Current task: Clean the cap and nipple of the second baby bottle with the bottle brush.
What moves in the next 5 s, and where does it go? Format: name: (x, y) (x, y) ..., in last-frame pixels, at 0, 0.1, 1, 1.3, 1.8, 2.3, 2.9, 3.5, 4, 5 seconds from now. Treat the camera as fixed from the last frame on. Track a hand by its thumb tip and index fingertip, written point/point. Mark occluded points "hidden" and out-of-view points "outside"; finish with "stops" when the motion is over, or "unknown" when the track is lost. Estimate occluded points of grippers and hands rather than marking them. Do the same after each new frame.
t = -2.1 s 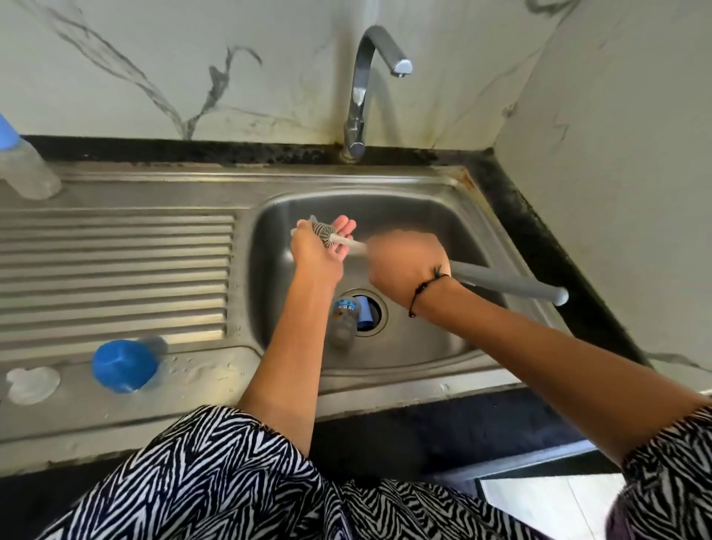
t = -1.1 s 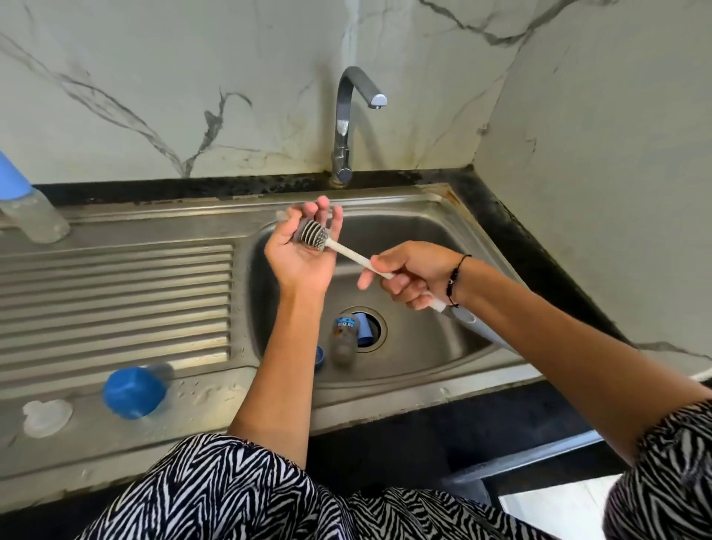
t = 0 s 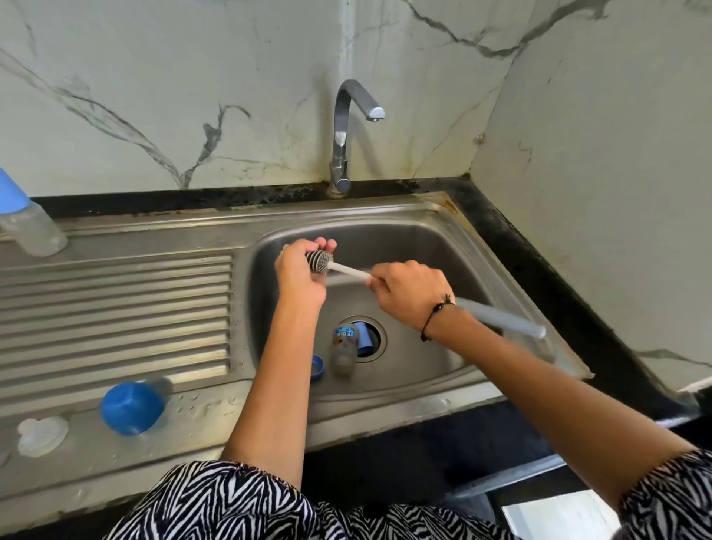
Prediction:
white and grey bottle brush: (423, 295) (408, 297) (406, 296) (422, 293) (408, 307) (401, 309) (411, 301) (418, 290) (441, 292) (411, 308)
clear bottle nipple: (291, 253) (293, 246) (310, 247) (307, 261) (312, 288) hidden hidden hidden hidden hidden
light blue bottle cap: (364, 338) (364, 338) (364, 338) (364, 338) (364, 338) (364, 338) (364, 338) (357, 291) (347, 262) (320, 257)
left hand: (317, 250)/(315, 243) (314, 246)/(307, 240) (298, 236)/(314, 232) (316, 249)/(327, 256) (307, 282)/(309, 285) (320, 331)/(308, 320) (368, 315)/(344, 311) (349, 276)/(350, 286) (348, 248)/(351, 253) (322, 241)/(323, 241)
right hand: (371, 276)/(375, 289) (371, 279)/(365, 298) (382, 279)/(376, 303) (376, 274)/(384, 283) (387, 299)/(387, 320) (387, 307)/(386, 323) (396, 301)/(398, 309) (402, 286)/(402, 296) (402, 280)/(411, 302) (367, 289)/(375, 297)

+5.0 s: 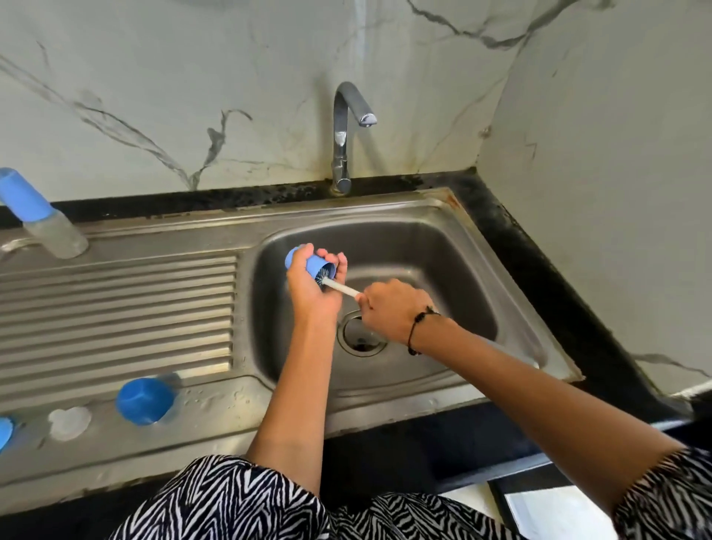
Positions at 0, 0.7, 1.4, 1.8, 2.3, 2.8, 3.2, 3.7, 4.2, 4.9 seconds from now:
white and grey bottle brush: (400, 312) (416, 306) (416, 294) (414, 307) (408, 306) (412, 302) (407, 289) (409, 293) (413, 299) (405, 294)
light blue bottle cap: (311, 264) (323, 268) (330, 259) (336, 273) (320, 263) (322, 274) (326, 249) (324, 254) (334, 264) (318, 251)
left hand: (316, 246)/(316, 247) (314, 245)/(318, 250) (316, 249)/(329, 247) (327, 253)/(329, 257) (321, 244)/(321, 245) (313, 252)/(320, 247) (314, 242)/(300, 241) (310, 245)/(312, 242) (322, 256)/(319, 251) (323, 240)/(297, 242)
right hand: (357, 294)/(367, 300) (378, 293)/(379, 297) (381, 284)/(383, 288) (377, 292)/(385, 300) (370, 286)/(376, 298) (366, 278)/(372, 290) (369, 268)/(378, 279) (369, 275)/(373, 281) (376, 283)/(380, 291) (365, 273)/(381, 292)

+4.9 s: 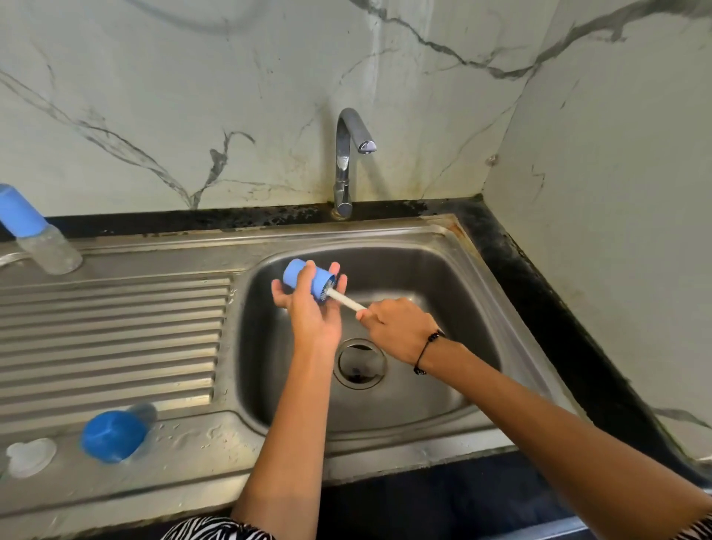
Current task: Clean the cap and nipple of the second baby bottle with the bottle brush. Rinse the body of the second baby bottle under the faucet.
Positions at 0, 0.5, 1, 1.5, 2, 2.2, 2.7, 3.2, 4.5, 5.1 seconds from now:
white and grey bottle brush: (400, 330) (410, 325) (395, 337) (400, 360) (411, 341) (403, 340) (426, 331) (415, 345) (406, 323) (562, 289)
light blue bottle cap: (309, 279) (299, 290) (297, 283) (302, 293) (298, 293) (306, 283) (311, 299) (335, 348) (349, 389) (349, 389)
left hand: (316, 267)/(291, 268) (307, 268)/(299, 277) (305, 264)/(289, 277) (306, 276)/(298, 277) (299, 273)/(299, 278) (311, 266)/(305, 272) (298, 296)/(294, 291) (351, 365)/(332, 351) (357, 350)/(344, 336) (507, 279)/(504, 271)
right hand: (358, 305)/(375, 326) (353, 300)/(365, 309) (350, 321)/(324, 274) (380, 352)/(333, 339) (366, 328)/(328, 292) (366, 323)/(330, 285) (395, 310)/(367, 288) (392, 329)/(371, 313) (392, 317)/(387, 316) (556, 287)/(540, 255)

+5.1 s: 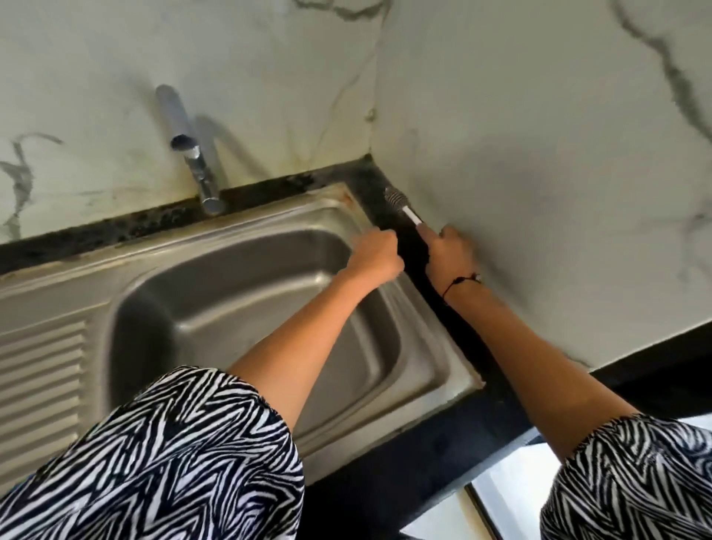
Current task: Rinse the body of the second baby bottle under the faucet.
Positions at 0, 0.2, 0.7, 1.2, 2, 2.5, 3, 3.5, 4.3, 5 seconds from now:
white and grey bottle brush: (443, 252) (462, 266) (461, 271) (438, 262) stops
clear printed baby bottle body: hidden hidden hidden hidden (271, 342) (248, 283) (215, 277) (226, 264) (233, 229) (218, 227)
chrome faucet lever: (207, 187) (207, 187) (207, 187) (207, 187) (207, 187) (207, 187) (191, 199) (176, 205) stops
left hand: (390, 254)/(389, 244) (415, 252)/(415, 241) (418, 247)/(419, 249) (367, 270)/(376, 263) (257, 345)/(263, 339) (266, 298)/(242, 273) (227, 261)/(212, 265) (219, 232)/(239, 245) (229, 197)/(231, 201) (229, 197)/(223, 207)
right hand: (438, 250)/(421, 219) (451, 257)/(439, 228) (435, 261)/(430, 274) (414, 261)/(408, 270) (289, 351)/(289, 337) (244, 277)/(238, 264) (205, 215)/(179, 189) (209, 232)/(209, 249) (246, 220)/(218, 247) (201, 249)/(215, 240)

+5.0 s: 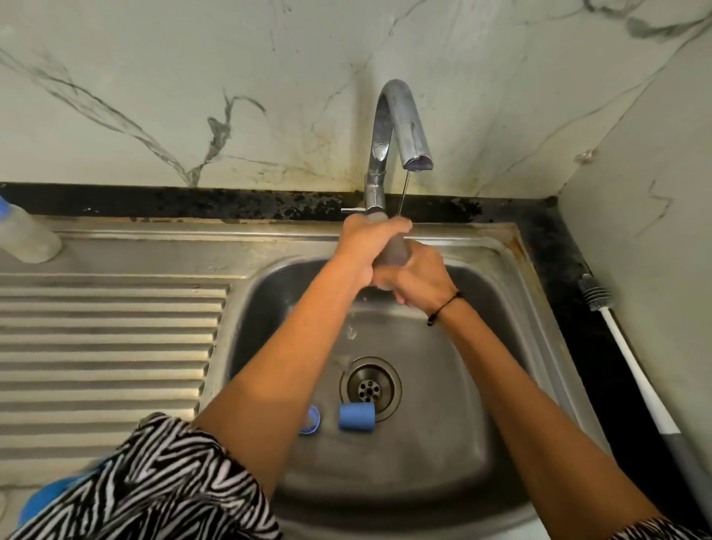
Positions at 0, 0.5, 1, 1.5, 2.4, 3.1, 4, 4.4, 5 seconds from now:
clear printed baby bottle body: (392, 252) (391, 261) (411, 235) (393, 229) (402, 246) (397, 254) (385, 242) (376, 250) (379, 228)
left hand: (410, 219)/(395, 225) (402, 211)/(400, 209) (432, 192)/(434, 199) (392, 213)/(382, 191) (407, 200)/(410, 222) (380, 210)/(405, 219) (377, 192)/(400, 201) unknown
right hand: (365, 269)/(378, 261) (372, 276)/(396, 238) (402, 213)/(379, 233) (386, 201)/(370, 211) (412, 209)/(381, 251) (386, 179)/(370, 210) (379, 193)/(366, 184) (367, 195)/(357, 199) (377, 218)/(385, 196)

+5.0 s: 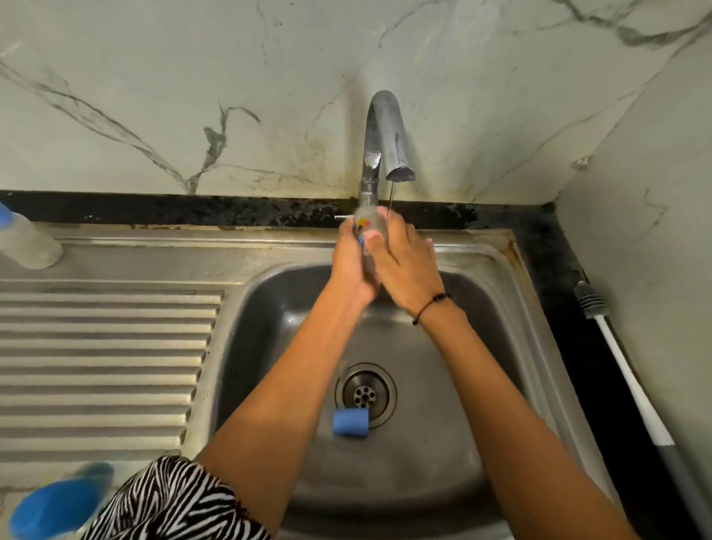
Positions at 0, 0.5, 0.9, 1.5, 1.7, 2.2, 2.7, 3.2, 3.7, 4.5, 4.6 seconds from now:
clear printed baby bottle body: (369, 236) (376, 257) (382, 253) (381, 255) (377, 231) (355, 259) (361, 246) (383, 233) (374, 252) (386, 236) (372, 272)
left hand: (357, 216)/(389, 220) (365, 200)/(398, 207) (367, 208)/(395, 207) (375, 230)/(400, 259) (353, 207)/(363, 226) (341, 247)/(366, 259) (342, 234)/(347, 233) (354, 266)/(365, 264) (341, 245)/(352, 241) (344, 240)/(350, 238) (346, 247)/(352, 242)
right hand: (364, 226)/(375, 205) (371, 209)/(362, 193) (359, 195)/(370, 196) (359, 223)/(368, 218) (388, 190)/(381, 203) (354, 217)/(373, 229) (366, 198)/(389, 236) (366, 220)/(392, 205) (365, 229)/(389, 224) (375, 225)/(393, 214) (368, 245)/(386, 235)

